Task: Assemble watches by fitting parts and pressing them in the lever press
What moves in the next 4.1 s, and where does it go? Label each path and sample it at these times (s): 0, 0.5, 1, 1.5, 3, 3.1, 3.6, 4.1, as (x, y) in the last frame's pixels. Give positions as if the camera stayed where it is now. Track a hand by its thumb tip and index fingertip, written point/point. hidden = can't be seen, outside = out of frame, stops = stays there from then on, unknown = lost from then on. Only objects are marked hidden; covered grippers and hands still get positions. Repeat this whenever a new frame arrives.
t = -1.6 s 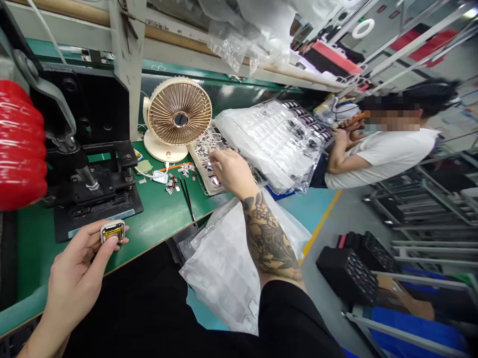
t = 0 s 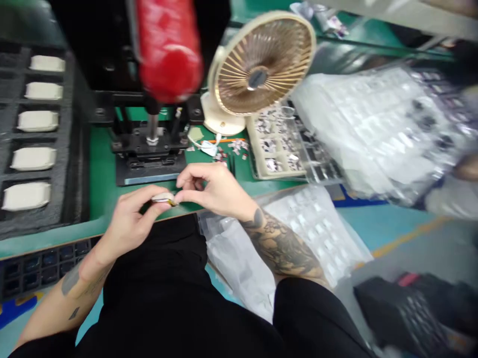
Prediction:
red-handled press lever: (169, 45) (169, 45) (169, 45) (169, 45) (169, 45) (169, 45) (212, 53) hidden
cream watch case: (164, 199) (158, 195) (152, 191) (156, 181) (152, 182) (154, 183) (150, 186) (138, 194)
cream watch back cover: hidden (304, 225) (309, 220) (167, 189) (152, 178) (154, 180) (149, 183) (138, 191)
right hand: (165, 201)/(179, 193) (299, 225)/(296, 215) (311, 227)/(305, 213) (173, 193)/(177, 191) (161, 186)/(157, 165) (163, 184)/(158, 177) (189, 144)/(193, 86) (172, 70)/(138, 48)

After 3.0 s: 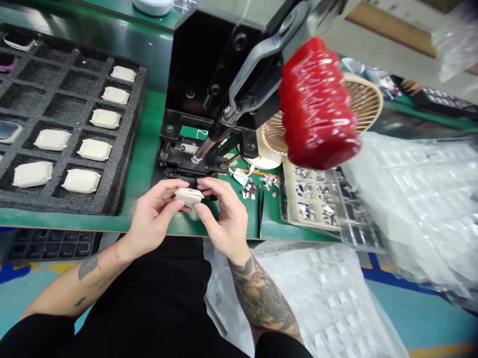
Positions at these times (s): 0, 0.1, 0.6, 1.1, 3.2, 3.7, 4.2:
black tweezers: (261, 210) (261, 210) (261, 210) (261, 210) (261, 210) (261, 210) (279, 218)
red-handled press lever: (317, 104) (317, 104) (293, 101) hidden hidden (180, 106) (180, 106)
cream watch case: (188, 197) (190, 198) (186, 200) (175, 205) hidden hidden hidden
cream watch case: (7, 131) (7, 131) (7, 131) (7, 131) (7, 131) (89, 169) (166, 204)
cream watch case: hidden hidden hidden (187, 169) (67, 114) (64, 111) (64, 111)
cream watch back cover: (189, 193) (191, 195) (186, 198) (175, 203) hidden hidden hidden
left hand: (187, 199)/(189, 183) (189, 201)/(193, 184) (188, 199)/(189, 188) (185, 217)/(177, 198) (58, 108)/(66, 98) unknown
right hand: (194, 203)/(197, 182) (198, 202)/(195, 193) (268, 185)/(275, 129) (311, 135)/(255, 97) unknown

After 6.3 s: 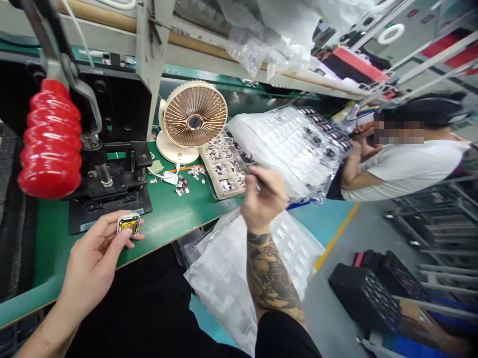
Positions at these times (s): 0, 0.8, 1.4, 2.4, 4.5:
black tweezers: (261, 182) (194, 195) stops
cream watch case: (128, 225) (131, 227) (122, 236) (121, 234) (119, 224)
left hand: (132, 227)/(130, 212) (132, 231)/(126, 218) (140, 234)/(140, 235) (138, 233)/(138, 233) (134, 230)/(119, 214)
right hand: (247, 173)/(248, 167) (226, 158)/(224, 159) (136, 230)/(132, 232) (134, 217)/(136, 216) (272, 252)/(269, 240)

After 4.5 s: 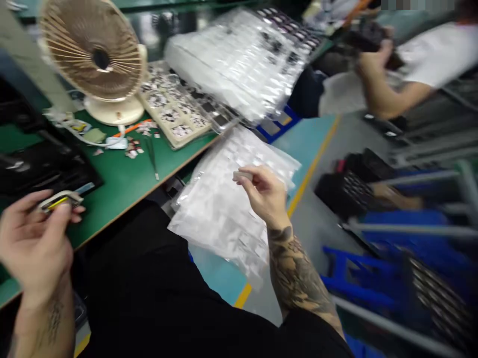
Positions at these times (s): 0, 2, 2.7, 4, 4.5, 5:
black tweezers: (152, 156) (152, 156) (152, 156) (152, 156) (156, 151) (116, 154)
cream watch case: hidden outside (53, 181) outside stops
cream watch case: (61, 202) (57, 228) (37, 188) hidden hidden hidden
cream watch case: hidden outside outside outside outside (87, 215)
cream watch back cover: hidden outside (53, 181) outside stops
cream watch back cover: (243, 176) (56, 226) (36, 188) hidden hidden hidden
left hand: (78, 202)/(54, 192) (68, 230)/(49, 219) (44, 196)/(44, 179) unknown
right hand: (239, 178)/(236, 169) (10, 187)/outside (67, 190)/(20, 177) unknown

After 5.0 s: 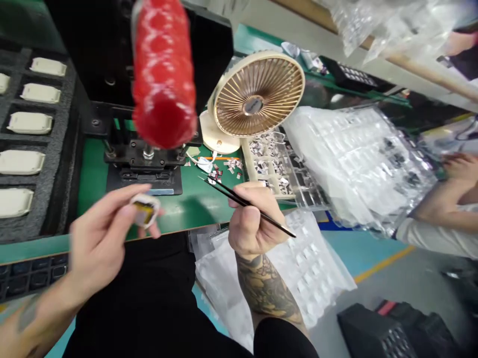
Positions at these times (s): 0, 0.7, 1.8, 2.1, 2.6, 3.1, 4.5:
black tweezers: (249, 207) (203, 197) (195, 218) (212, 198) (389, 185) (231, 196) (228, 192)
cream watch case: (145, 210) (168, 200) (165, 196) (162, 195) (153, 195) (153, 198) (175, 205)
thin white liner frame: hidden (163, 199) (157, 209) (161, 193) (320, 203) hidden hidden
left hand: (137, 212)/(144, 189) (171, 203)/(170, 183) (168, 200)/(164, 182) (164, 198)/(160, 178) (163, 196)/(159, 178) (169, 203)/(166, 186) (175, 210)/(179, 204)
right hand: (245, 206)/(233, 190) (195, 195)/(190, 190) (192, 217)/(184, 211) (205, 198)/(203, 190) (376, 170)/(351, 182) (241, 200)/(229, 191) (236, 179)/(238, 173)

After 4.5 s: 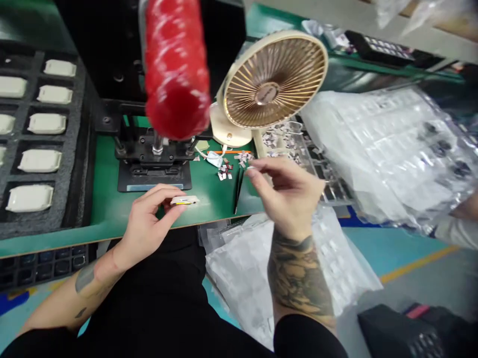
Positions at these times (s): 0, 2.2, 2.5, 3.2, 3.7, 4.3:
cream watch case: (184, 201) hidden hidden (166, 193) (161, 193) (156, 196)
cream watch back cover: hidden (304, 296) (306, 298) (208, 188) (162, 191) (156, 194)
right hand: (247, 173)/(250, 167) (295, 306)/(299, 285) (305, 312)/(301, 282) (209, 199)/(206, 190) (161, 202)/(156, 181) (161, 201)/(164, 193)

